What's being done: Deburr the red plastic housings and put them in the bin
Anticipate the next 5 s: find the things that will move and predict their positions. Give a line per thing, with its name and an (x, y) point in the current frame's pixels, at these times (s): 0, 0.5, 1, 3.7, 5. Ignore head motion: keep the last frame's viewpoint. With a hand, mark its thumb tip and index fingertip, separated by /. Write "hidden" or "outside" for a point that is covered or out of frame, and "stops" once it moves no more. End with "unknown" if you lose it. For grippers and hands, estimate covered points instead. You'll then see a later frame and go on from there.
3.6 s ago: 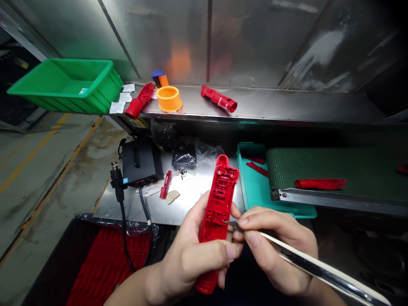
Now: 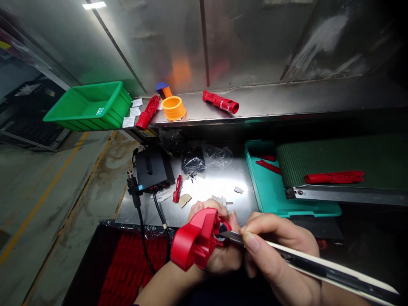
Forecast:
red plastic housing: (198, 239) (196, 235) (200, 199) (247, 244) (308, 286)
slim white craft knife: (309, 264) (307, 264) (250, 208) (244, 204) (244, 204)
red-handled screwdriver: hidden hidden hidden outside (330, 243)
left hand: (237, 219)/(205, 199) (234, 213)/(196, 205) (203, 195)/(213, 200) (259, 255)/(252, 252) (312, 267)/(299, 249)
right hand: (243, 236)/(242, 247) (242, 235)/(242, 247) (237, 193)/(236, 193) outside (306, 224)/(302, 223)

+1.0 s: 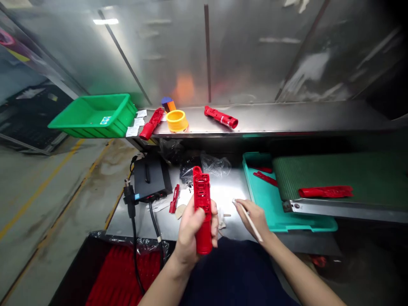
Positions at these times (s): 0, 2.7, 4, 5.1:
red plastic housing: (202, 211) (246, 259) (309, 305) (192, 195)
red-handled screwdriver: hidden outside (330, 261) hidden
left hand: (206, 207)/(214, 212) (259, 272)/(250, 269) (312, 285)/(298, 265) (155, 200)/(173, 184)
right hand: (236, 205)/(235, 204) outside (305, 238)/(300, 238) (221, 201)/(212, 199)

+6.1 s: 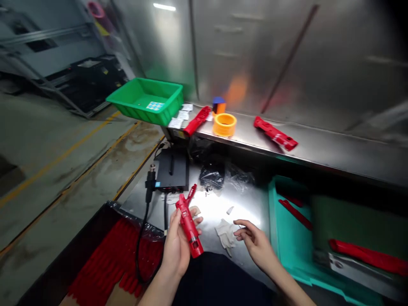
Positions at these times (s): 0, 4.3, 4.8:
red plastic housing: (189, 226) (98, 233) (94, 234)
left hand: (183, 209)/(185, 205) (100, 223)/(116, 221) (96, 222)/(112, 224)

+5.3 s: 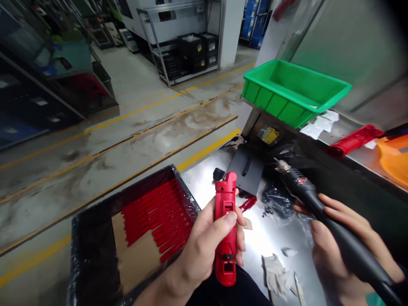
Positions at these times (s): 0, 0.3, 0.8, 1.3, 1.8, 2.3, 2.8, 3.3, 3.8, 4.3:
red plastic housing: (226, 229) (217, 227) (203, 223) (205, 218) (234, 220) (340, 276) outside outside outside outside
black hot air gun: (319, 208) (268, 193) (221, 172) (222, 165) (222, 170) stops
small white pad: (289, 252) (289, 252) (289, 252) (289, 252) (289, 252) (296, 246) outside outside outside (335, 267)
left hand: (233, 212)/(240, 220) (223, 209)/(232, 219) (207, 204)/(216, 213) (211, 203)/(218, 210) (244, 211)/(234, 197) (367, 268)/(345, 275) outside outside outside outside
right hand: (312, 222)/(327, 208) (258, 194)/(263, 187) (220, 178)/(216, 170) (216, 183)/(212, 172) (241, 232)/(243, 232) (297, 235)/(297, 237) outside outside unknown

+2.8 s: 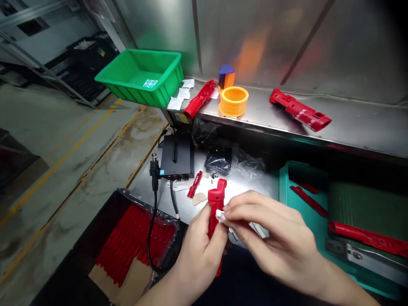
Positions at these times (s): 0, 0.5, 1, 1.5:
red plastic housing: (215, 221) (217, 216) (219, 250) (233, 259)
small white pad: (221, 216) (212, 206) (275, 193) (253, 193)
left hand: (226, 214)/(228, 220) (226, 223)/(232, 220) (230, 229)/(235, 240) (242, 243)/(249, 250)
right hand: (235, 224)/(223, 225) (229, 225)/(218, 238) (279, 202)/(295, 204) (253, 181)/(255, 188)

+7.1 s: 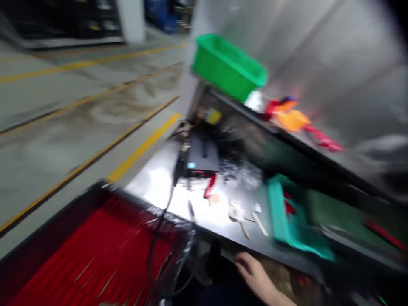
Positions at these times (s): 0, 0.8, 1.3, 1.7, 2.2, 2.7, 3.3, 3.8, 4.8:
red plastic housing: hidden (302, 211) (308, 223) (290, 226) (301, 214) (365, 234) (353, 234) (359, 248) (372, 255)
white cloth: (237, 211) (237, 211) (237, 211) (237, 211) (259, 205) (333, 225) (340, 225) (336, 230) (381, 252)

